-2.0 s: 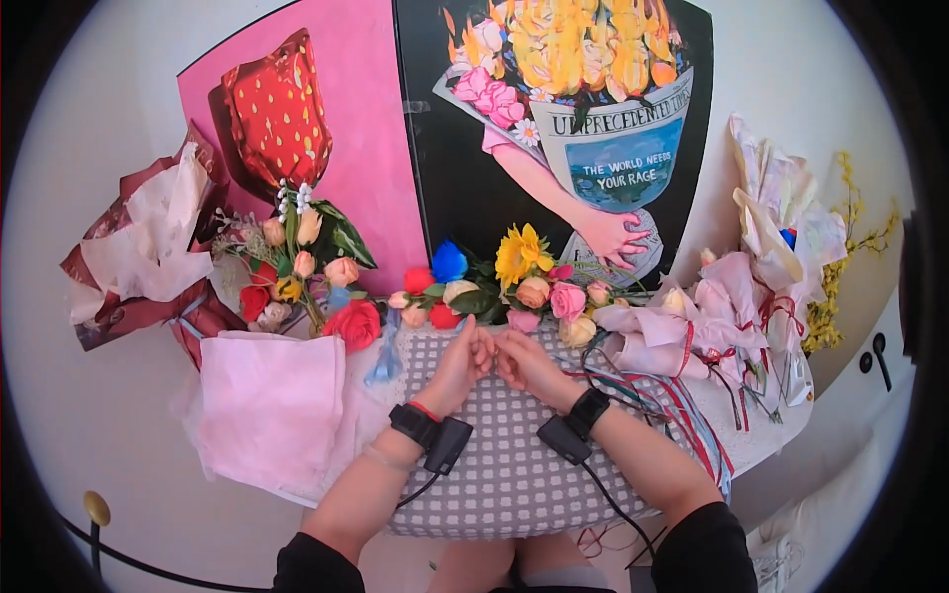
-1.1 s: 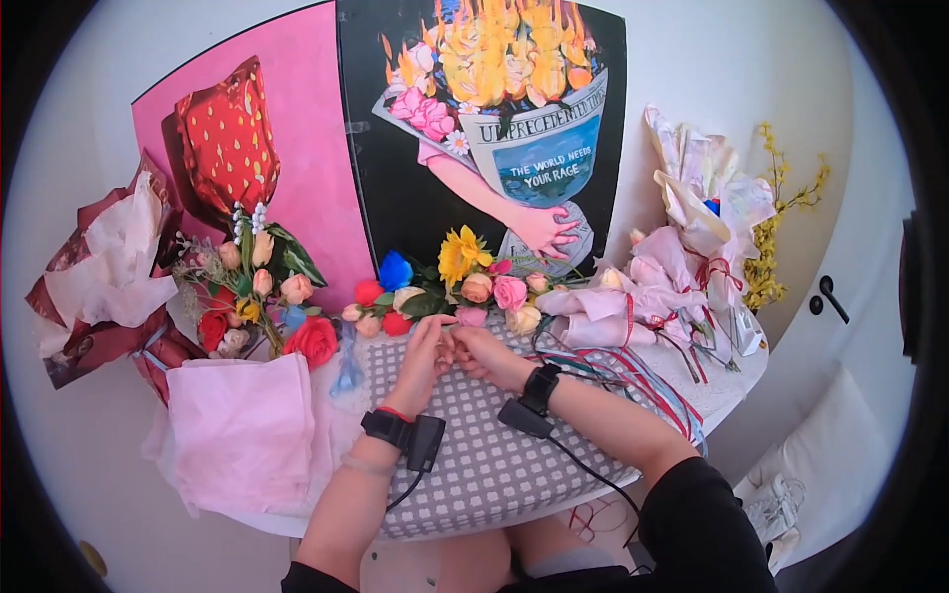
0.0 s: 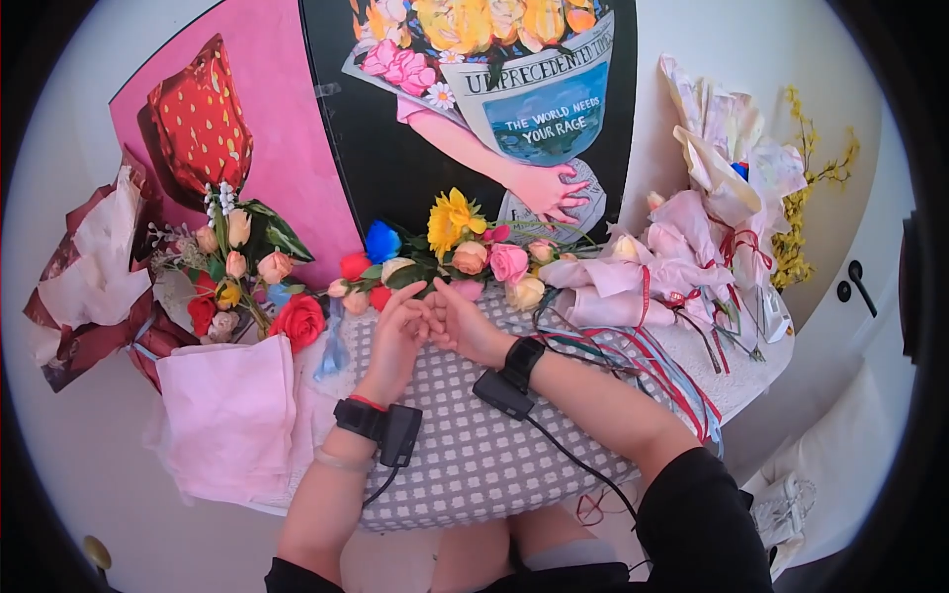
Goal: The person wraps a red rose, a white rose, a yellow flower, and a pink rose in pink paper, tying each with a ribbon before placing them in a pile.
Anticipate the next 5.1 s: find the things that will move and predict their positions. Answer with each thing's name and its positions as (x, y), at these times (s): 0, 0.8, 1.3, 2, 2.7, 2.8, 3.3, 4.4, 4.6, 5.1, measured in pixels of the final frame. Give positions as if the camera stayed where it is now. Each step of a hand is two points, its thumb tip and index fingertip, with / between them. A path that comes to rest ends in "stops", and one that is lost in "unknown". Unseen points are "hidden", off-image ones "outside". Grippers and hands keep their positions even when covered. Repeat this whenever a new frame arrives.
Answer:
right hand: (437, 280)/(430, 313) (424, 296)/(424, 318) stops

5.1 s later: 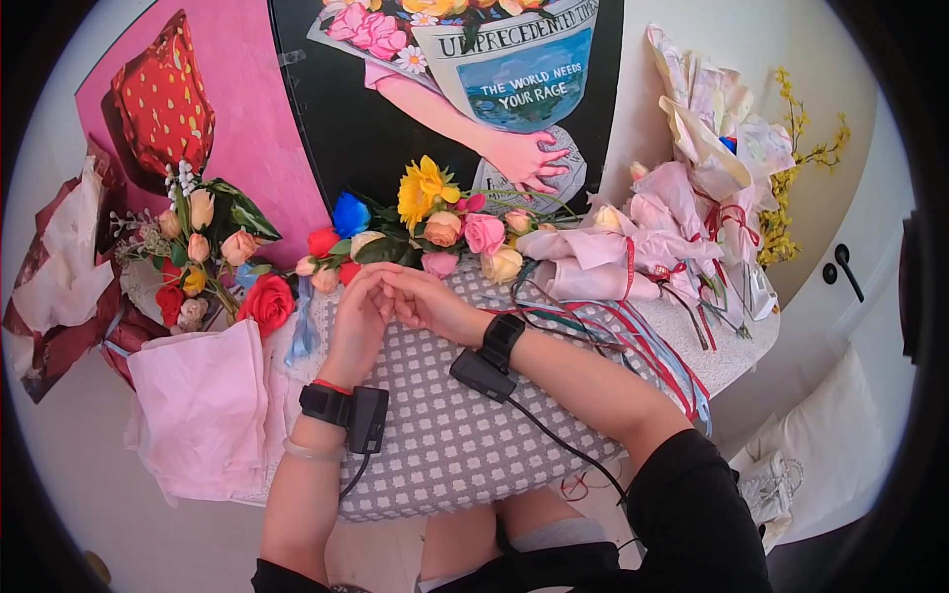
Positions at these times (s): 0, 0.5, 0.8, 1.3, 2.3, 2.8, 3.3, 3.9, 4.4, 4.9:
peach and yellow flower bouquet in pink paper: (589, 246) (589, 246) (589, 246) (589, 246) (589, 246) (609, 225) (633, 189) (561, 122) (382, 271) (399, 280)
red ribbon: (630, 262) (630, 262) (630, 262) (630, 262) (630, 262) (678, 246) (688, 224) (625, 178) (392, 315) (411, 322)
left hand: (374, 275)/(393, 268) (374, 275)/(393, 268) (373, 274)/(392, 269) (374, 275)/(392, 268) (389, 282)/(397, 269) (390, 288)/(401, 271) (397, 295)/(408, 282) (398, 296)/(409, 286) (371, 263)/(398, 262) (396, 276)/(413, 266)
right hand: (392, 272)/(391, 293) (391, 272)/(391, 291) (391, 273)/(386, 289) (391, 273)/(391, 293) (647, 250)/(644, 237) (703, 221)/(707, 210) (712, 211)/(716, 205) (642, 198)/(632, 193) (405, 328)/(390, 324) (421, 290)/(433, 322)

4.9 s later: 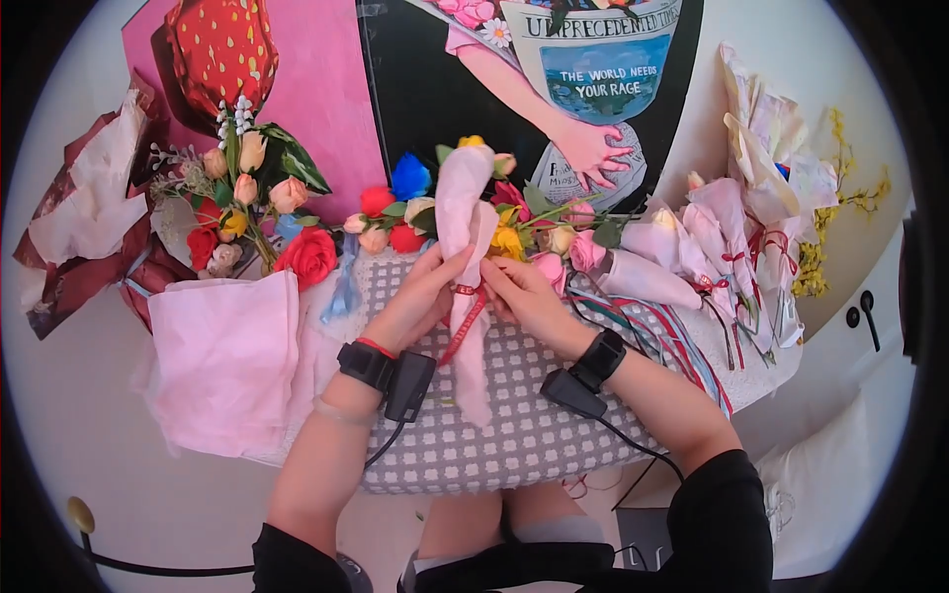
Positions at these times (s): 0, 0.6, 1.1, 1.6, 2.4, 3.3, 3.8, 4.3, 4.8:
red ribbon: (469, 294) (484, 281) (469, 293) (467, 286) (466, 288) (464, 287) (462, 282) (464, 281) (467, 290)
right hand: (486, 263)/(491, 296) (584, 192)/(577, 216) (478, 292)/(502, 289) (487, 281)/(497, 287) (485, 295)/(485, 282) (487, 297)/(489, 284) (484, 296)/(485, 285) (484, 294)/(488, 282) (488, 301)/(490, 284)

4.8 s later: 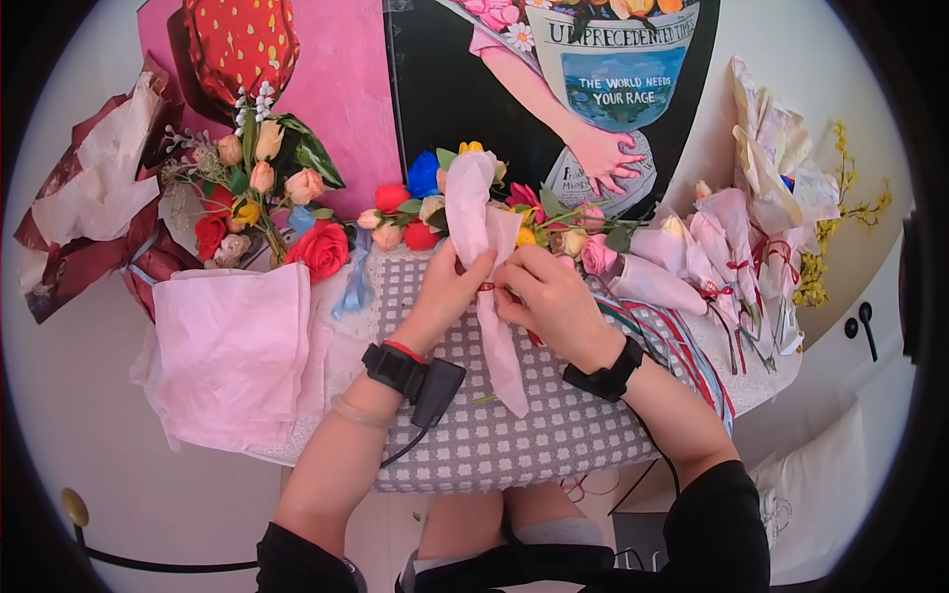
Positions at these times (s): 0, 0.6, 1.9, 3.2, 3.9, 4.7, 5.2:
peach and yellow flower bouquet in pink paper: (480, 249) (502, 272) (567, 238) (559, 241) (565, 243) stops
red ribbon: (486, 288) (501, 320) (546, 288) (551, 291) (562, 282) (560, 290) (556, 287)
left hand: (490, 253)/(488, 235) (498, 263)/(515, 277) (522, 280)/(525, 269) (527, 305)/(530, 287) (536, 312)/(535, 300) (539, 296)/(541, 286) (537, 294)/(534, 284)
right hand: (507, 299)/(510, 282) (521, 256)/(501, 276) (562, 225)/(573, 206) (553, 228)/(566, 210) (575, 219)/(572, 196) (571, 225)/(590, 197) (568, 226)/(582, 196)

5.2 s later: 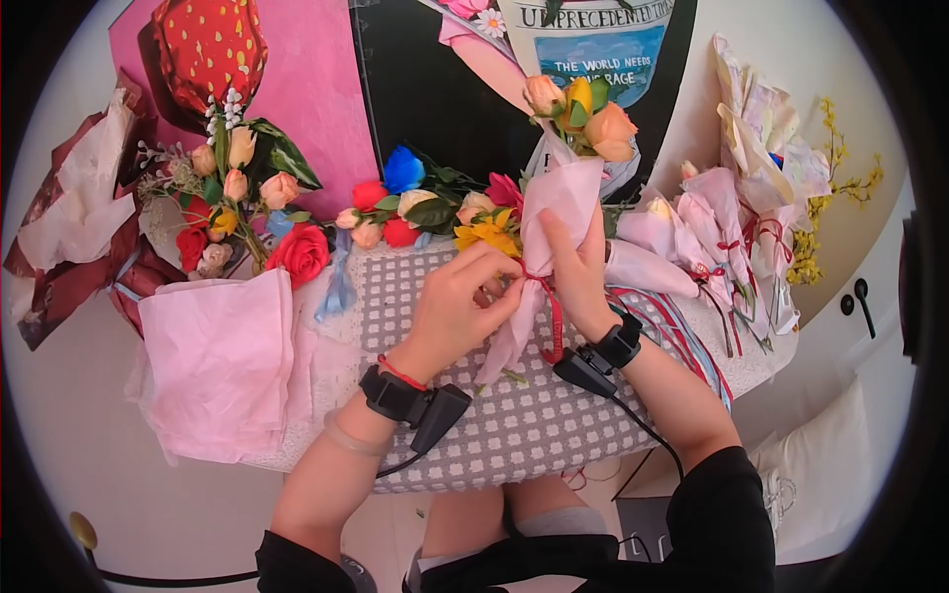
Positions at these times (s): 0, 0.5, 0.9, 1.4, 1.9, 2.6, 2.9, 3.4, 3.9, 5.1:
peach and yellow flower bouquet in pink paper: (550, 230) (551, 228) (550, 227) (551, 223) (505, 183) (507, 187) (509, 189) (508, 192) (519, 197) (519, 196)
red ribbon: (538, 279) (538, 278) (540, 281) (531, 273) (489, 234) (492, 235) (493, 237) (499, 243) (502, 248) (493, 237)
left hand: (518, 287)/(515, 277) (513, 280)/(517, 270) (517, 287)/(517, 278) (516, 273)/(518, 280) (477, 236)/(495, 231) (491, 252)/(481, 245) (490, 254)/(482, 242) (497, 259)/(482, 243) (487, 248)/(471, 230) (483, 243)/(484, 246)
right hand: (547, 215)/(561, 182) (551, 212)/(569, 181) (543, 217)/(559, 192) (554, 205)/(575, 181) (513, 241)/(516, 226) (517, 244)/(517, 228) stops

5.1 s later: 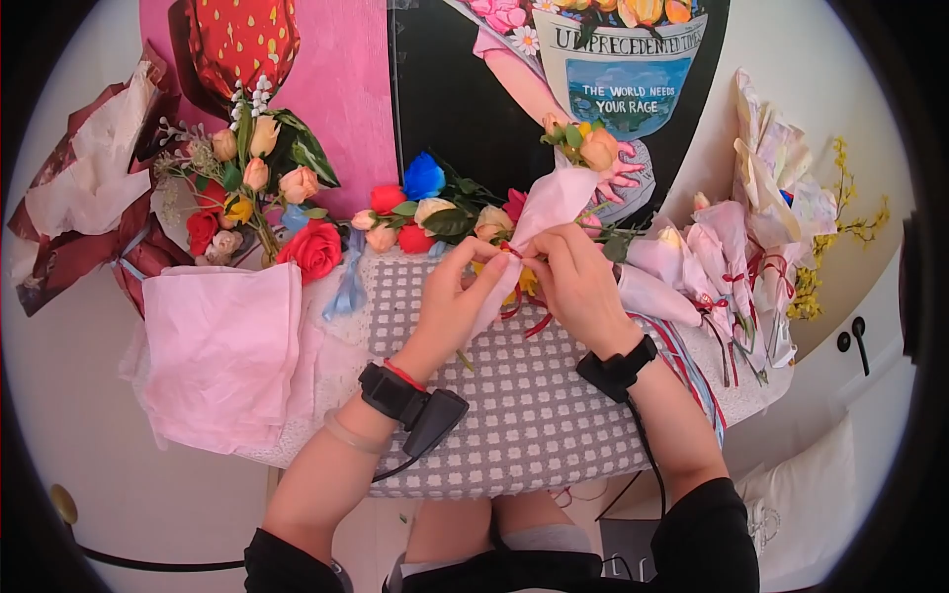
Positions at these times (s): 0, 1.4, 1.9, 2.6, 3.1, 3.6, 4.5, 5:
peach and yellow flower bouquet in pink paper: (541, 215) (525, 211) (499, 206) (518, 205) (520, 204) (505, 209) (518, 210) (534, 212)
red ribbon: (513, 254) (504, 253) (486, 253) (500, 243) (538, 233) (752, 234) (666, 345) hidden
left hand: (502, 258)/(502, 261) (494, 253)/(495, 260) (467, 243)/(473, 248) (483, 251)/(485, 250) (486, 252)/(485, 258) (477, 247)/(481, 253) (484, 249)/(485, 258) (509, 279)/(493, 254)
right hand: (531, 263)/(539, 252) (529, 274)/(530, 263) (511, 307)/(515, 295) (521, 264)/(529, 260) (582, 226)/(571, 238) (811, 195)/(787, 182) (645, 283)/(645, 284) (510, 262)/(505, 247)

